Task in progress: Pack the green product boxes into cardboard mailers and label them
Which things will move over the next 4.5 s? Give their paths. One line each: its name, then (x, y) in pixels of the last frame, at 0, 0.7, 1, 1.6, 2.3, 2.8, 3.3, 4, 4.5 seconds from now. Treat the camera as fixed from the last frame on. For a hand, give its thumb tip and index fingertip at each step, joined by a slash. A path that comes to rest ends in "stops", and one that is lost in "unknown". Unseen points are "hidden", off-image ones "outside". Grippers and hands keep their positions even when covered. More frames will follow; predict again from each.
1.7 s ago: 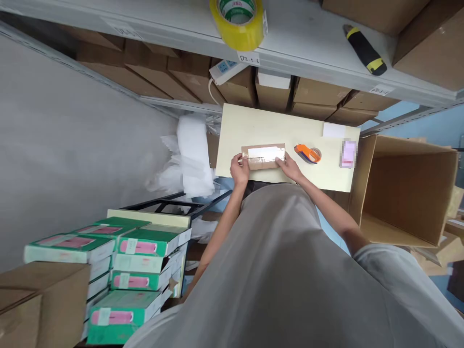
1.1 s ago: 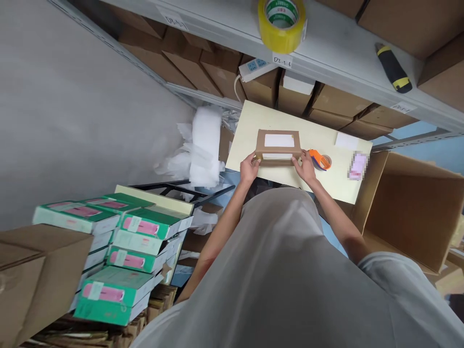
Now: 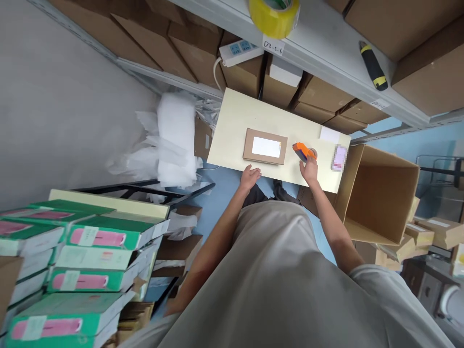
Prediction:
orange and blue tape dispenser: (302, 152) hidden hidden (312, 178) (314, 181) (320, 186) (325, 200) (326, 196) (323, 185)
whitish tape roll: (312, 154) hidden hidden (316, 167) (317, 170) (319, 173) (328, 179) (324, 178) (332, 168)
left hand: (259, 169)/(252, 160) (284, 168)/(281, 164) (294, 167)/(289, 162) (304, 177)/(302, 175) (306, 182)/(304, 181) (307, 197)/(310, 194) (313, 222)/(322, 219) (314, 212)/(324, 208) (321, 197)/(321, 185)

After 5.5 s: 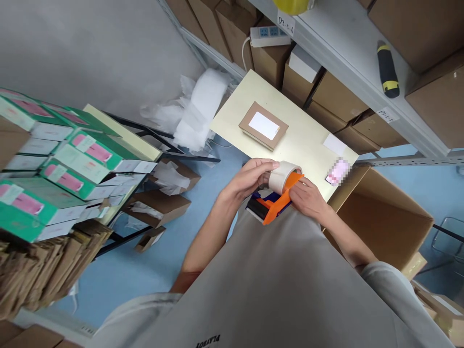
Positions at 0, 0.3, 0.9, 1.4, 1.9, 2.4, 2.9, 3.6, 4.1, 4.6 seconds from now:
orange and blue tape dispenser: (276, 201) (280, 194) (286, 177) (299, 155) (292, 160) (297, 157) stops
whitish tape roll: (285, 177) (287, 172) (287, 155) (262, 122) (248, 115) (263, 120) (274, 118) (347, 52) (354, 39) (354, 39)
left hand: (285, 167)/(276, 173) (286, 160)/(281, 168) (285, 144)/(281, 149) (251, 112)/(253, 110) (250, 102)/(251, 110) (262, 111)/(265, 115) (270, 108)/(273, 109) (288, 33)/(288, 18) (298, 25)/outside unknown
right hand: (284, 192)/(282, 198) (287, 188)/(284, 191) (274, 198)/(283, 163) (287, 158)/(298, 155) (289, 154)/(299, 156) (248, 126)/(264, 106) (253, 130)/(286, 110) (335, 59)/(358, 44) (316, 49)/(345, 25) (286, 64)/(311, 39)

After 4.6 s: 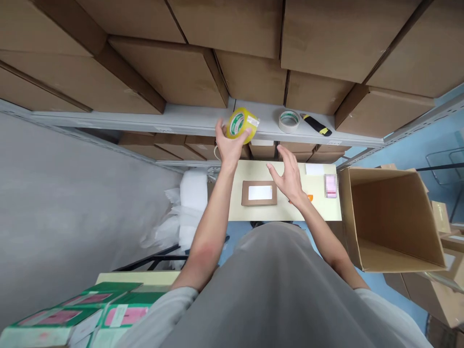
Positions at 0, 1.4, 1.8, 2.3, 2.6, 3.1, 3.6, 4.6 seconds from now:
yellow tape roll: hidden (285, 193) (289, 193) (278, 205) (276, 206) (264, 214) (275, 224) (314, 217)
right hand: (268, 164)/(272, 144) (275, 216)/(274, 212) (274, 228)/(276, 215) (270, 236)/(278, 221) (270, 219)/(279, 218) (259, 222)/(267, 223) (268, 227)/(278, 230) (306, 218)/(315, 220)

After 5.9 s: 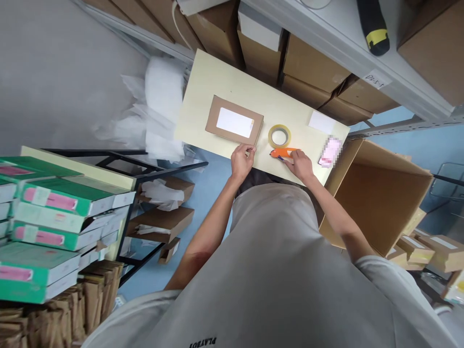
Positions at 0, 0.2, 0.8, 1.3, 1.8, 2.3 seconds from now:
orange and blue tape dispenser: (283, 154) (285, 154) (281, 145) (280, 146) (278, 145) (270, 151)
yellow tape roll: (280, 136) (280, 136) (280, 136) (280, 136) (280, 135) (269, 141)
left hand: (254, 149)/(255, 151) (252, 153)/(254, 153) (252, 160)/(254, 161) (252, 161)/(254, 161) (252, 161)/(255, 161) (258, 128)/(254, 134)
right hand: (286, 159)/(289, 155) (284, 165)/(286, 161) (287, 155)/(282, 153) (287, 147)/(282, 147) (285, 144)/(279, 145) (270, 160)/(271, 154)

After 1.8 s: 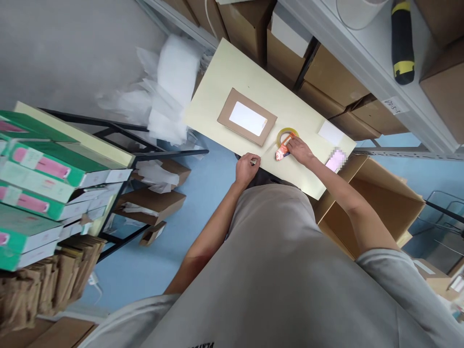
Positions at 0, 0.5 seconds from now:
yellow tape roll: (288, 139) (278, 144)
left hand: (257, 160)/(260, 161) (274, 132)/(268, 136)
right hand: (292, 149)/(285, 148) (276, 163)/(277, 157)

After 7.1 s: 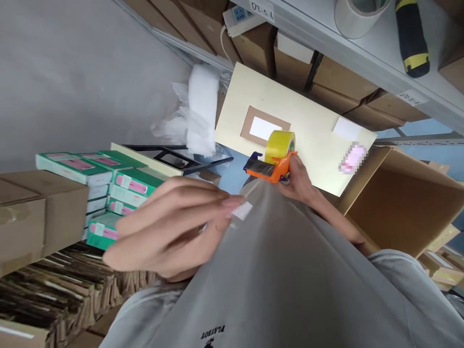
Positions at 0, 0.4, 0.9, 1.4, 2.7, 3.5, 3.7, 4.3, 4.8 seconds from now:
small cardboard mailer with white label: (264, 129) (264, 129) (264, 129) (264, 129) (264, 129) (263, 120) (263, 117) (264, 118) (268, 118)
orange and blue tape dispenser: (270, 168) (280, 166) (293, 177) (295, 180) (298, 153) (299, 153) (286, 156) (309, 159) (299, 135)
yellow tape roll: (280, 147) (293, 157) hidden hidden (307, 147) (308, 149) (297, 150) (319, 155) (308, 125)
right hand: (266, 180)/(273, 169) (278, 178)/(289, 173) (291, 180)/(300, 184) (294, 185)/(306, 183) (294, 159)/(304, 153) (294, 159)/(302, 157) (283, 162)/(292, 160) (305, 164)/(312, 162) (301, 139)/(302, 136)

